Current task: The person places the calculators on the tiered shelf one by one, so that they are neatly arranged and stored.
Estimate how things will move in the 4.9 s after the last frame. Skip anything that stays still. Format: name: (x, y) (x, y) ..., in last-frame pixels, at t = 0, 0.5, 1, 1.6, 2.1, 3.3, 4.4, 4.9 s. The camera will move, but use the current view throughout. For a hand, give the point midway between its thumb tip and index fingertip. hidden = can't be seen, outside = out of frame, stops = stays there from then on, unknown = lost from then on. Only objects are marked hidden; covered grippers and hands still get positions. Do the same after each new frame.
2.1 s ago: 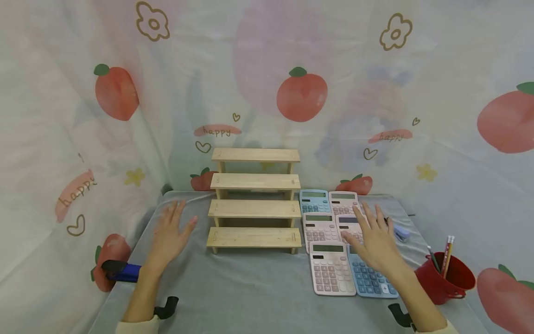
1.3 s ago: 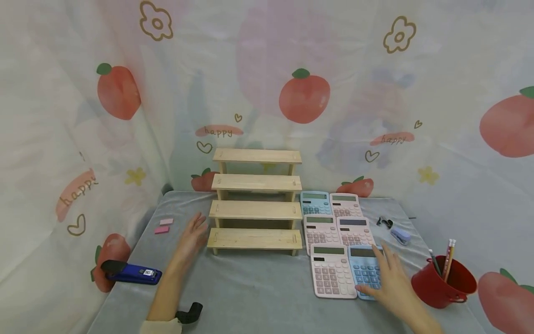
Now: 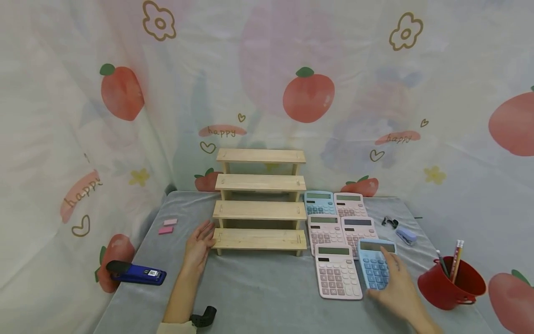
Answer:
blue calculator: (380, 265) (369, 235) (336, 201) (296, 169) (258, 153) (242, 149) stops
right hand: (378, 272) (368, 240) (335, 207) (292, 173) (251, 155) (240, 156) (321, 265) (331, 279)

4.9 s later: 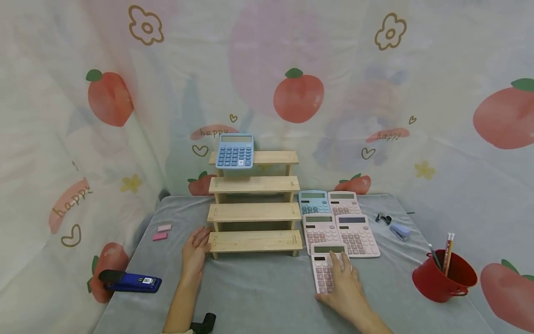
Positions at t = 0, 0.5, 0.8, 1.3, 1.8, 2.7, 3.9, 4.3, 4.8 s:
pink calculator: (333, 269) (333, 261) (326, 238) (308, 187) (284, 152) (271, 150) stops
pink calculator with dark display: (357, 236) (357, 236) (357, 236) (357, 236) (357, 236) (357, 236) (357, 236) (365, 244) (363, 243)
right hand: (327, 277) (329, 268) (325, 243) (306, 190) (279, 155) (273, 151) (354, 230) (359, 245) (356, 242)

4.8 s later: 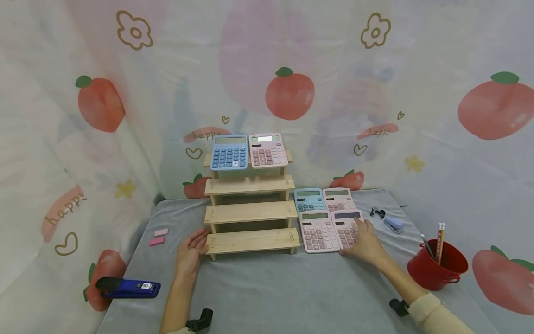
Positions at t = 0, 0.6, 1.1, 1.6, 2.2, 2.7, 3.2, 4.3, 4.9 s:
pink calculator with dark display: (350, 230) (354, 226) (336, 211) (300, 198) (265, 192) (245, 189) (232, 184) stops
right hand: (352, 237) (357, 229) (340, 215) (304, 205) (265, 200) (239, 197) (223, 190) (310, 222) (313, 237)

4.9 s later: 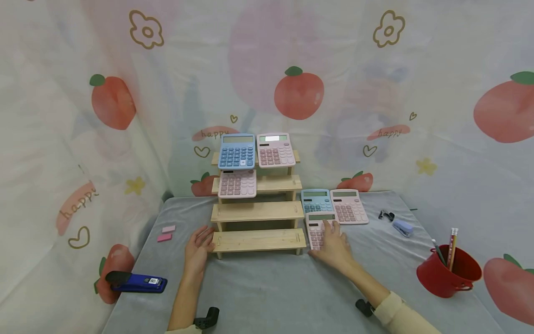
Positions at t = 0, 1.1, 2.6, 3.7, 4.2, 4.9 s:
pink calculator: (324, 232) (296, 196) (276, 182) stops
right hand: (320, 239) (295, 203) (271, 184) (346, 211) stops

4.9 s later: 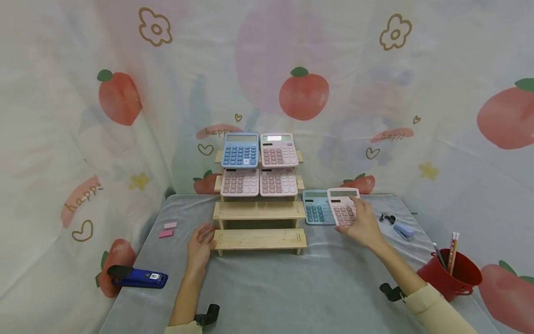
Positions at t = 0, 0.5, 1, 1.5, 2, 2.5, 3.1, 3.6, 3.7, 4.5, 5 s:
pink calculator: (346, 208) (321, 217) (286, 220) (255, 212) (240, 210) stops
teal calculator: (318, 207) (318, 207) (318, 207) (318, 207) (318, 207) (318, 207) (318, 207) (320, 205) (320, 205) (329, 203) (312, 226)
right hand: (347, 213) (323, 225) (283, 231) (248, 220) (231, 218) (271, 213) (318, 203) (314, 211) (315, 210) (324, 211) (307, 230)

